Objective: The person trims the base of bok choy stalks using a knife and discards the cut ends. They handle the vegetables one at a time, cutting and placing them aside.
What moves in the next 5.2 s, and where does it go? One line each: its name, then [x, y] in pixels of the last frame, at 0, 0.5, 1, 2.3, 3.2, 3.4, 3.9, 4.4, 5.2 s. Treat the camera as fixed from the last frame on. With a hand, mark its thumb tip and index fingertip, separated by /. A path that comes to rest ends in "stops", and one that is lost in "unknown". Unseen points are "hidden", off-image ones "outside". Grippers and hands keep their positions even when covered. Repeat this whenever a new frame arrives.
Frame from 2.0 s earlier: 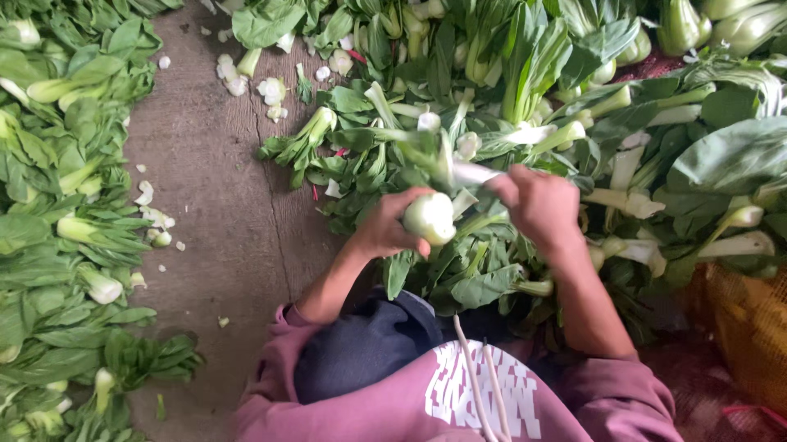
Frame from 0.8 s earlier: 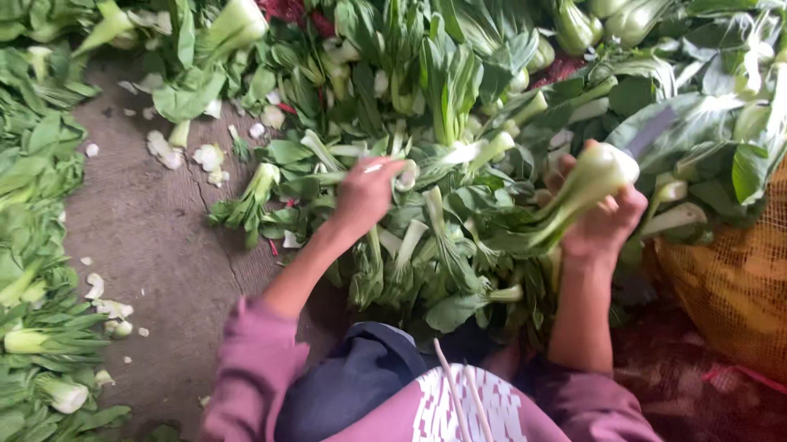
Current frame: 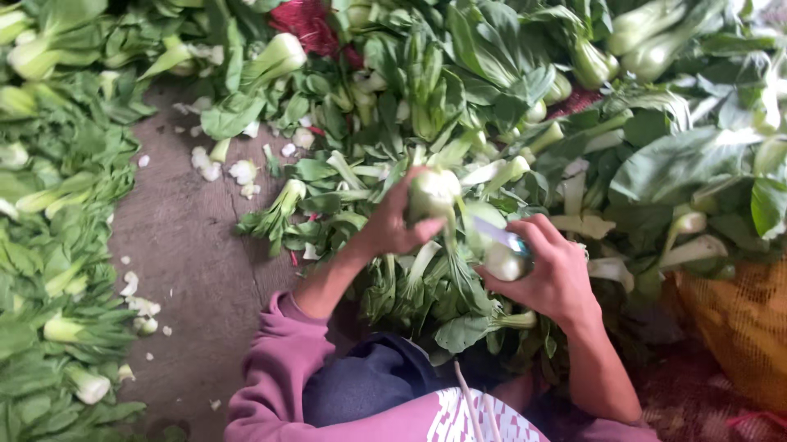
knife with teal handle: [502, 237] [460, 224] [527, 210] [676, 217] [461, 250] [463, 249] [568, 203] [506, 170] [438, 162]
slender bok choy: [502, 260] [476, 245] [497, 245] [603, 272] [472, 275] [473, 270] [532, 235] [482, 215] [335, 213]
narrow leafy bok choy: [433, 196] [430, 213] [460, 220] [577, 234] hidden hidden [501, 216] [478, 198] [291, 229]
medium leafy bok choy: [425, 88] [425, 88] [425, 88] [429, 91] [436, 221] [440, 229] [438, 228] [471, 209] [338, 217]
left hand: [445, 221]/[443, 175] [440, 244]/[445, 206] [454, 216]/[470, 194] [438, 118]/[450, 109] [453, 256]/[425, 202] [454, 264]/[431, 210] [431, 235]/[445, 190] [420, 263]/[452, 253] [331, 235]/[340, 195]
right hand: [480, 273]/[505, 229] [468, 256]/[477, 210] [490, 246]/[497, 214] [651, 268]/[627, 219] [460, 284]/[471, 239] [462, 282]/[474, 237] [518, 237]/[536, 200] [511, 219]/[477, 187] [424, 197]/[416, 175]

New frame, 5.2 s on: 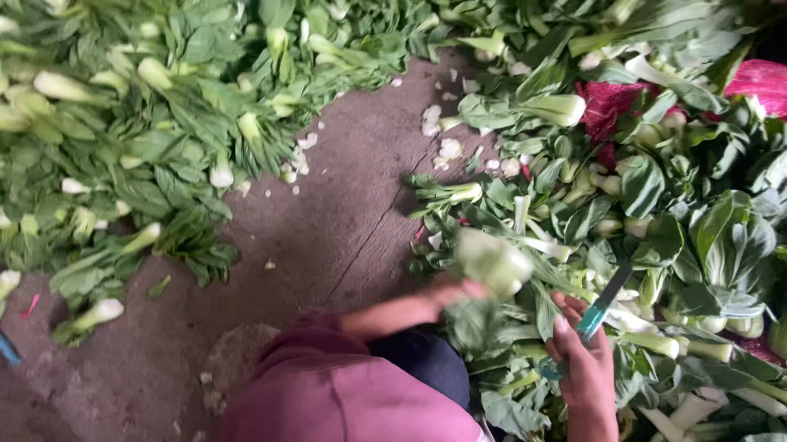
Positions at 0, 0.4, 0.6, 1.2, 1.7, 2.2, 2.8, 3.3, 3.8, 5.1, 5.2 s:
knife with teal handle: [598, 312] [637, 399] outside outside outside outside outside outside outside outside [650, 440]
large thick bok choy: hidden hidden hidden hidden hidden hidden hidden [761, 331] [510, 322] [632, 379] [633, 381]
small bok choy: hidden hidden hidden hidden hidden hidden hidden hidden [548, 273] [568, 309] [568, 309]
broad-leaved bok choy: hidden hidden hidden hidden hidden hidden hidden [768, 318] [545, 296] [564, 207] [564, 207]
right hand: [563, 324]/[565, 300] [612, 412]/[593, 409] outside outside outside outside outside outside outside outside outside

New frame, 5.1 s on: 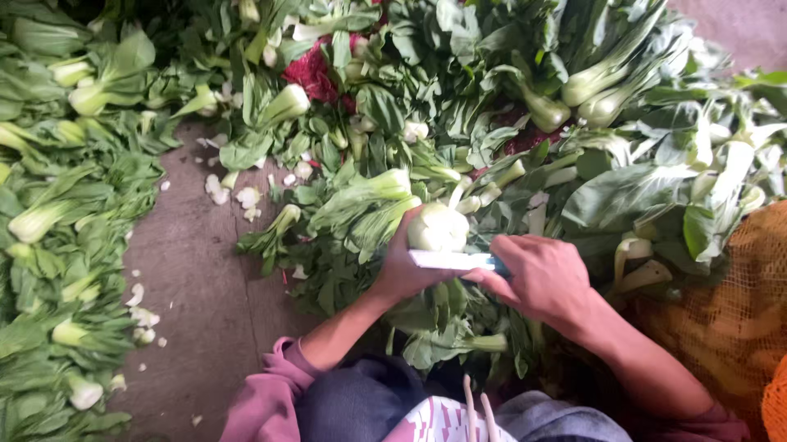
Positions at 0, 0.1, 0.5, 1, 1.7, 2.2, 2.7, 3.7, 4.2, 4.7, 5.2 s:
knife with teal handle: [467, 262] [467, 260] [513, 199] [592, 212] [570, 248] [454, 266] [551, 226] [535, 226] [686, 251] [549, 251] [466, 236]
large thick bok choy: [438, 231] [441, 231] [450, 255] [530, 247] [539, 260] [466, 283] [518, 294] [498, 279] [619, 282] [518, 265] [473, 257]
small bok choy: [384, 223] [384, 223] [384, 223] [384, 223] [410, 206] [439, 242] [430, 251] [476, 239] [603, 231] [525, 221] [486, 209]
broad-leaved bok choy: [364, 196] [364, 196] [364, 196] [364, 196] [364, 196] [364, 196] [364, 196] [364, 196] [339, 142] [385, 150] [467, 207]
left hand: [461, 273]/[436, 210] [464, 275]/[438, 209] [462, 288]/[442, 223] [427, 220]/[434, 216] [422, 228]/[404, 195] [451, 277]/[437, 221] [411, 226]/[430, 214] [441, 224]/[435, 212] [370, 176]/[367, 137] [403, 194]/[380, 145] [462, 242]/[442, 175]
right hand: [472, 276]/[510, 261] [469, 274]/[508, 260] [516, 224]/[550, 233] [548, 230]/[547, 205] [530, 289]/[546, 242] [456, 301]/[471, 255] [527, 289]/[516, 245] [524, 272]/[509, 239] [637, 283]/[649, 242] [513, 290]/[525, 224] [464, 279]/[484, 222]

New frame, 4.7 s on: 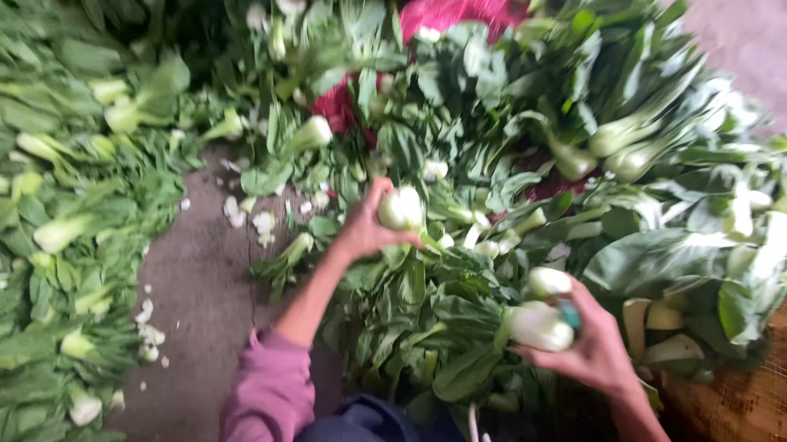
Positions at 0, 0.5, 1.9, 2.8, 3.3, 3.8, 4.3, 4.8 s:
knife with teal handle: [569, 317] [481, 294] [592, 257] [542, 246] [658, 278] [597, 280] [587, 317] [472, 307]
large thick bok choy: [535, 328] [487, 317] [539, 314] [463, 276] hidden hidden hidden hidden
small bok choy: [545, 284] [502, 267] [538, 266] [484, 241] [586, 289] [558, 331] [562, 329] [488, 327]
broad-leaved bok choy: [401, 210] [459, 262] [520, 275] [428, 246] [312, 322] hidden hidden hidden
small pale bok choy: hidden hidden hidden hidden hidden hidden [406, 222] [459, 285]
left hand: [418, 239]/[398, 187] [476, 302]/[458, 229] [508, 241]/[521, 256] [457, 313]/[440, 233] [306, 335]/[323, 304] unknown
right hand: [528, 355]/[544, 284] [476, 339]/[500, 281] [589, 317]/[552, 257] [515, 253]/[513, 254] [628, 285]/[608, 271] [587, 298]/[557, 287] [535, 339]/[557, 312] [471, 334]/[490, 307]

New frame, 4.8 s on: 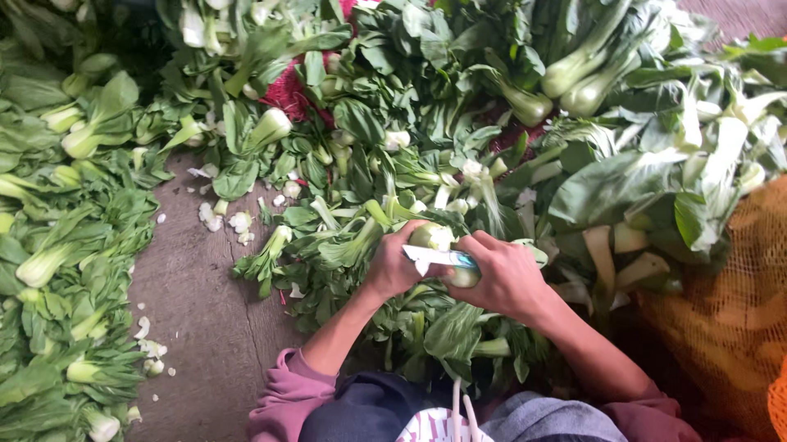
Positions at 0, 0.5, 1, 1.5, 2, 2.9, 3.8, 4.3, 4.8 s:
knife with teal handle: [445, 258] [530, 232] [651, 206] [581, 198] [426, 239] [460, 175] [640, 145] [549, 206] [662, 221]
small bok choy: [462, 274] [516, 264] [615, 249] [557, 235] [442, 255] [324, 250] hidden hidden hidden
small pale bok choy: [430, 239] [438, 249] [592, 224] [525, 228] [427, 224] [320, 242] hidden hidden hidden
tiny bok choy: hidden hidden hidden [367, 205] [396, 220] [316, 251] hidden hidden hidden
left hand: [450, 272]/[434, 227] [440, 256]/[454, 231] [418, 256]/[415, 249] [377, 221]/[370, 210] [414, 250]/[401, 207] [332, 263]/[333, 243] [422, 194]/[427, 198] [444, 100]/[419, 97] [600, 45]/outside
right hand: [448, 284]/[462, 254] [494, 274]/[497, 248] [631, 231]/[600, 208] [543, 236]/[537, 212] [435, 265]/[442, 229] [445, 191]/[440, 194] [606, 139]/[597, 147] [528, 211]/[517, 215] [647, 218]/[623, 227]

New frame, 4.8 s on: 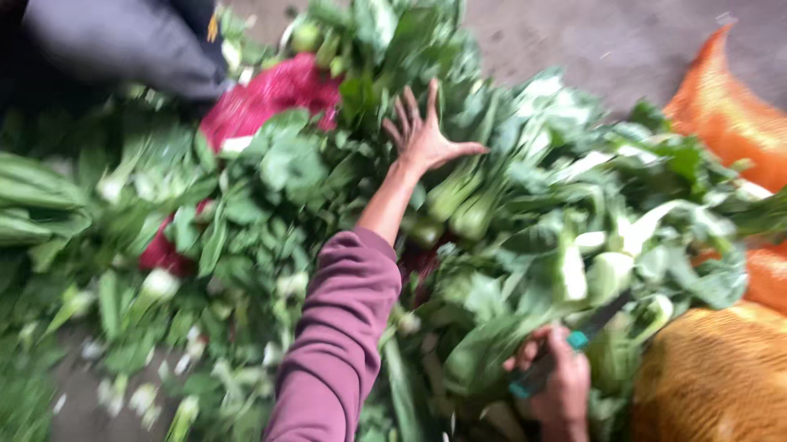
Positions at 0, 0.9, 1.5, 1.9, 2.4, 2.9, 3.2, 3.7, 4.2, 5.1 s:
knife with teal handle: [580, 336] [561, 306] [551, 273] [402, 367] [392, 411] outside outside outside outside outside
large bunch of bok choy: [430, 110] [394, 103] [303, 263] [301, 358] [262, 376] stops
left hand: [483, 143]/[426, 74] [395, 147]/[366, 122] [301, 285]/[259, 244] [267, 373]/[266, 341] outside outside/[339, 412] outside outside outside outside
right hand: [564, 335]/[545, 343] [537, 300]/[525, 315] [523, 276]/[513, 284] [381, 375]/[381, 352] [373, 420]/[369, 408] outside outside outside outside outside

